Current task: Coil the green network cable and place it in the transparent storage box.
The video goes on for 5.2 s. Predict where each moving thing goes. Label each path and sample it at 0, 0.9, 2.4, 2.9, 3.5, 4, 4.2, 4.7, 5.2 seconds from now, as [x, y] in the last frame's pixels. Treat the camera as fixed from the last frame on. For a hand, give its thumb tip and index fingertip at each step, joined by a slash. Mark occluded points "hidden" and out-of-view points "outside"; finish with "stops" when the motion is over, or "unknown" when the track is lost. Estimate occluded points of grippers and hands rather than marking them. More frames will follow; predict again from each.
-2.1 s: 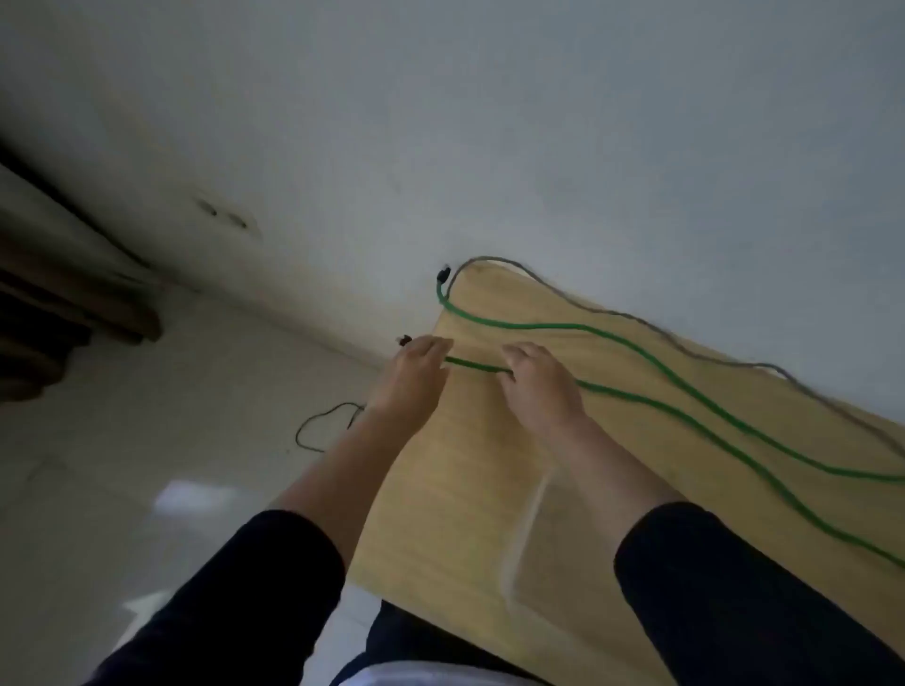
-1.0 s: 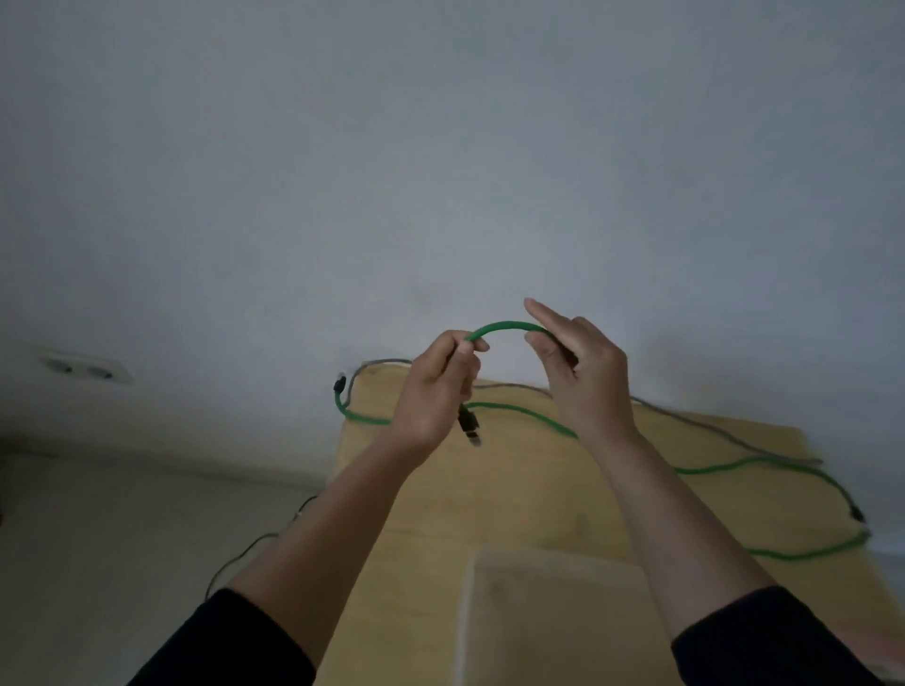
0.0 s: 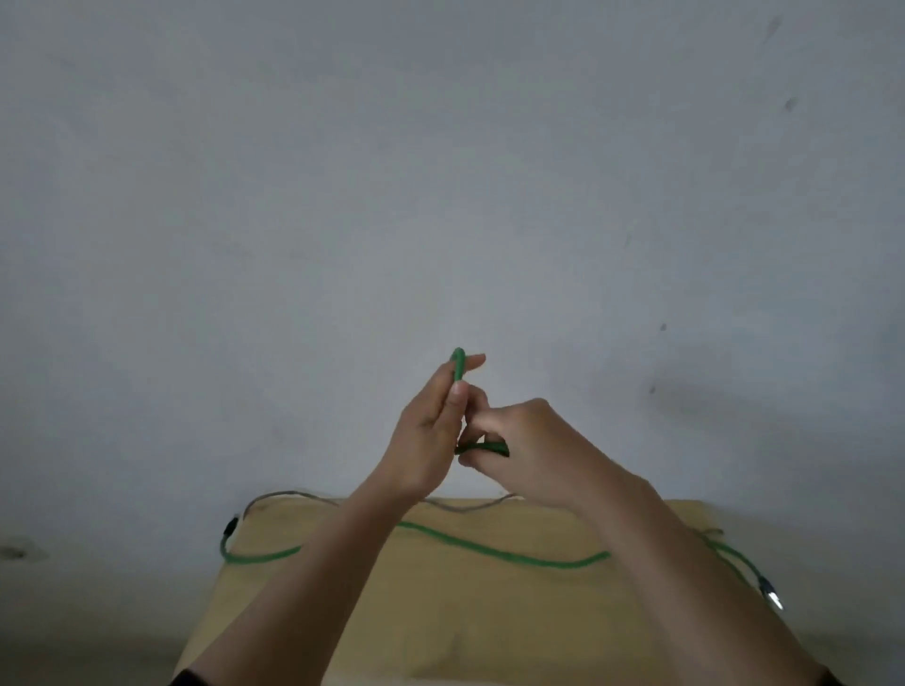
green network cable: [481, 446] [400, 324] [430, 404] [480, 423] [447, 398] [386, 361] [403, 372] [438, 392] [423, 386]
left hand: [458, 377]/[480, 357] [361, 278]/[393, 253] [433, 378]/[451, 437] [449, 398]/[455, 445] [408, 357]/[430, 340] [322, 320]/[357, 309] [340, 334]/[375, 321] [376, 360]/[411, 344] [364, 354]/[402, 342]
right hand: [459, 453]/[455, 452] [469, 409]/[443, 393] [445, 408]/[440, 407] [461, 367]/[433, 355] [445, 358]/[419, 331] [476, 372]/[439, 326] [477, 355]/[457, 293] [476, 358]/[473, 321] [411, 417]/[406, 380]

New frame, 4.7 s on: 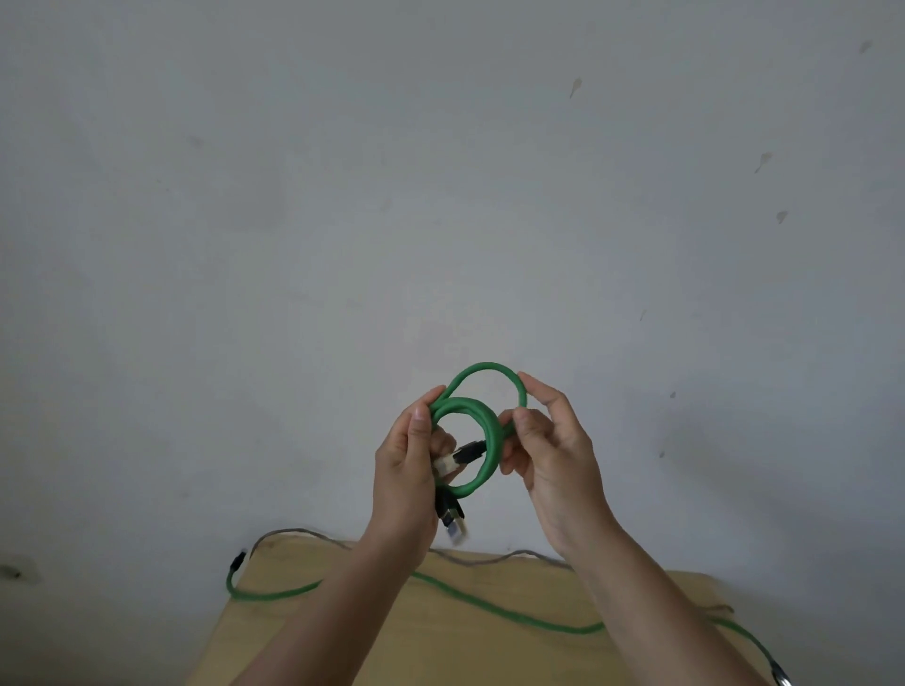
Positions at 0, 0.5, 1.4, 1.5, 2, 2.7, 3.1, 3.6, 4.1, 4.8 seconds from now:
green network cable: [470, 438] [457, 432] [449, 432] [453, 437] [474, 477] [482, 486] [486, 499] [480, 504] [493, 511] [486, 518]
left hand: [424, 404]/[455, 393] [413, 399]/[446, 391] [408, 389]/[434, 395] [413, 392]/[432, 414] [444, 413]/[464, 446] [458, 420]/[463, 444] [461, 429]/[469, 455] [453, 431]/[451, 460] [469, 443]/[471, 470] [474, 462]/[480, 478]
right hand: [511, 410]/[511, 377] [457, 458]/[453, 424] [554, 356]/[522, 371] [549, 360]/[510, 370] [485, 411]/[492, 427] [509, 431]/[492, 433] [498, 441]/[483, 447] [497, 451]/[485, 453] [502, 455]/[497, 457] [482, 469]/[484, 438]

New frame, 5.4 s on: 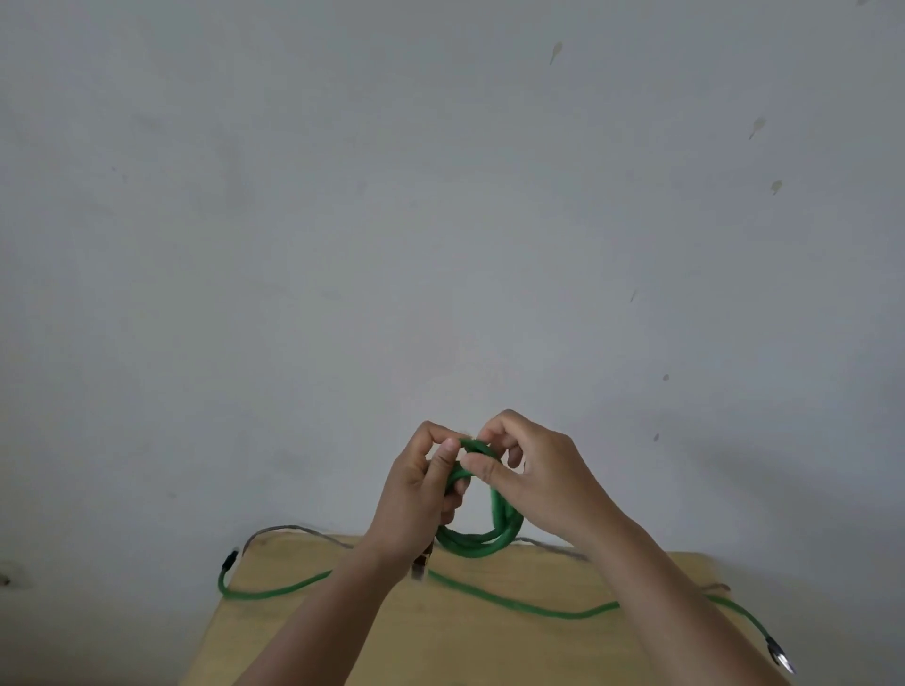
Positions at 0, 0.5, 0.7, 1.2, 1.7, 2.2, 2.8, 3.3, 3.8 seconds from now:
green network cable: [481, 506] [450, 479] [437, 483] [409, 623] outside outside outside outside outside
left hand: [456, 434]/[466, 455] [407, 425]/[426, 448] [393, 441]/[427, 439] [366, 618]/[359, 569] outside outside outside outside outside
right hand: [463, 456]/[477, 449] [453, 471]/[452, 427] [455, 471]/[454, 430] [424, 618]/[430, 578] outside outside outside outside outside

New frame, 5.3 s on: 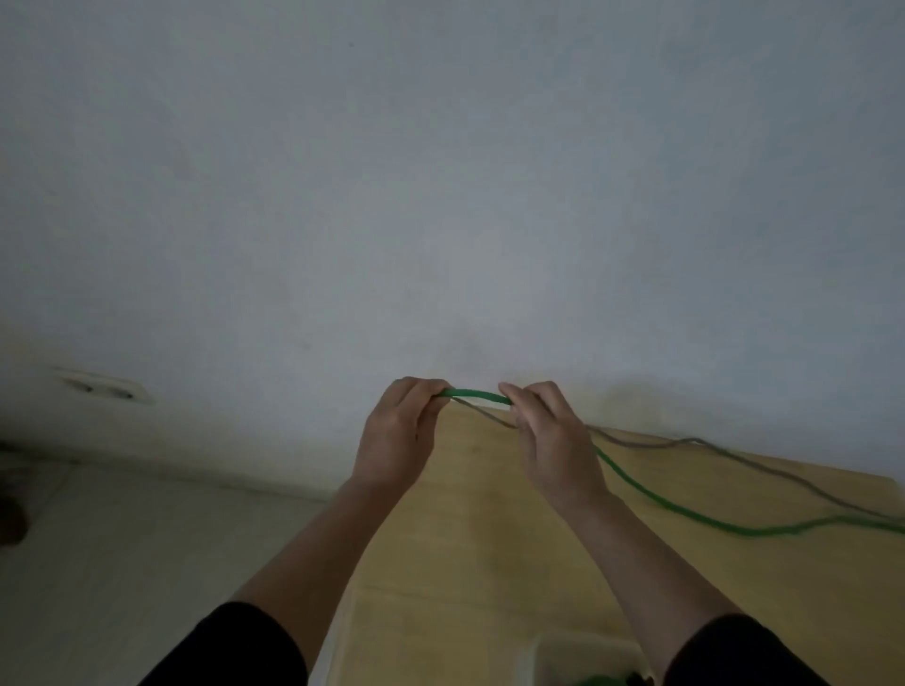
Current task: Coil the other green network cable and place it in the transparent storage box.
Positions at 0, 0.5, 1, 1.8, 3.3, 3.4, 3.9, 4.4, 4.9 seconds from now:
green network cable: [658, 499] [723, 496] [782, 464] [792, 353] [736, 342] [744, 355] [728, 261] [646, 307] [751, 404]
left hand: [439, 395]/[443, 386] [674, 352]/[693, 358] outside outside outside outside outside outside outside
right hand: [520, 411]/[505, 384] [804, 341]/[785, 312] outside outside outside outside outside outside outside

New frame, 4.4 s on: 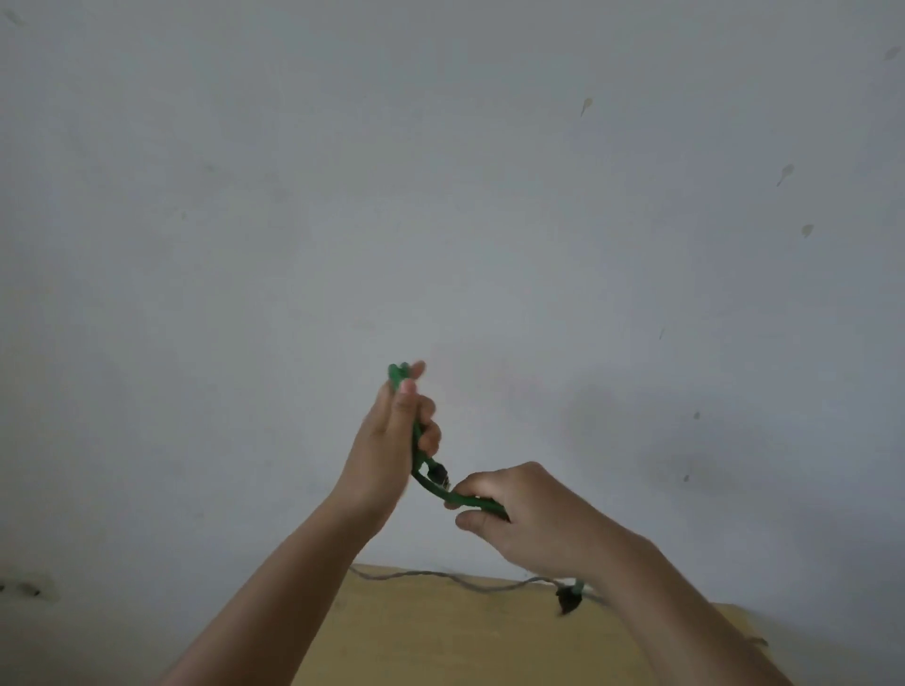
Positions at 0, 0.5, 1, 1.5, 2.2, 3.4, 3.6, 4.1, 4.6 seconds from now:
green network cable: [420, 453] [494, 518] [477, 486] [467, 491] [447, 493] [460, 454] [459, 457] [456, 462] [453, 486]
left hand: [408, 377]/[431, 364] [472, 468]/[521, 520] [456, 444]/[470, 470] [442, 449]/[474, 448] [420, 441]/[457, 457] [420, 421]/[459, 421] [417, 422]/[455, 423] [418, 426]/[455, 420] [424, 438]/[454, 448]
right hand: [451, 512]/[443, 508] [488, 455]/[477, 446] [487, 443]/[462, 416] [498, 439]/[469, 425] [507, 435]/[489, 420] [444, 479]/[469, 427] [452, 490]/[428, 451] [456, 486]/[432, 463] [484, 461]/[466, 464]

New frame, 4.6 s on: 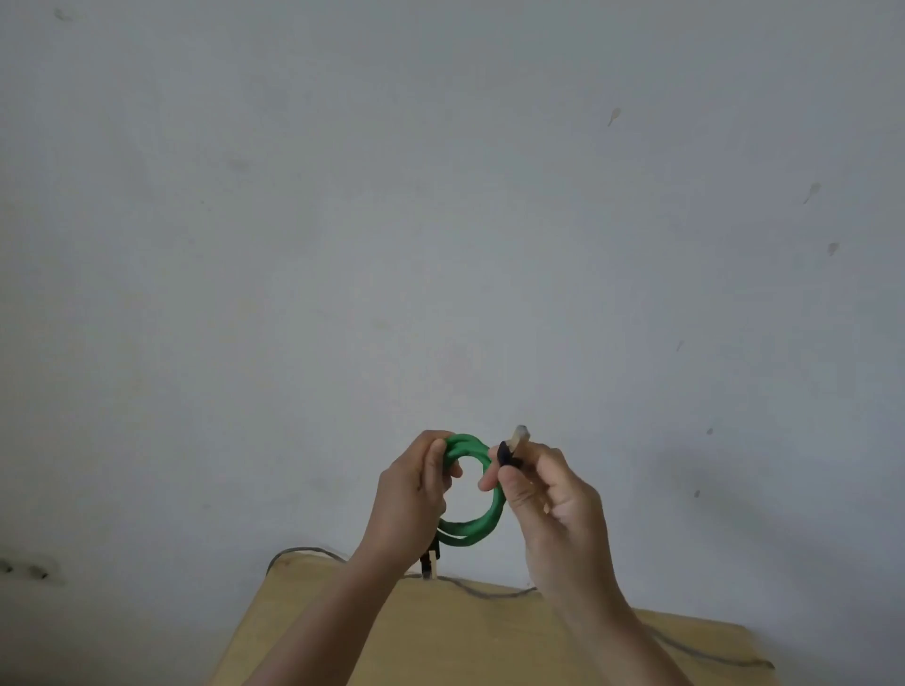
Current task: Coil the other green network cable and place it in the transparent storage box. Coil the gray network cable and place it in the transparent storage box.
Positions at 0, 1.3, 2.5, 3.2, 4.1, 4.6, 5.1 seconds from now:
green network cable: [467, 489] [452, 568] outside outside outside outside hidden
left hand: [438, 441]/[467, 452] [438, 538]/[435, 476] outside outside outside outside/[391, 680] [325, 598]/[329, 576]
right hand: [500, 466]/[482, 468] [458, 543]/[462, 499] outside outside outside outside [397, 638]/[412, 589]

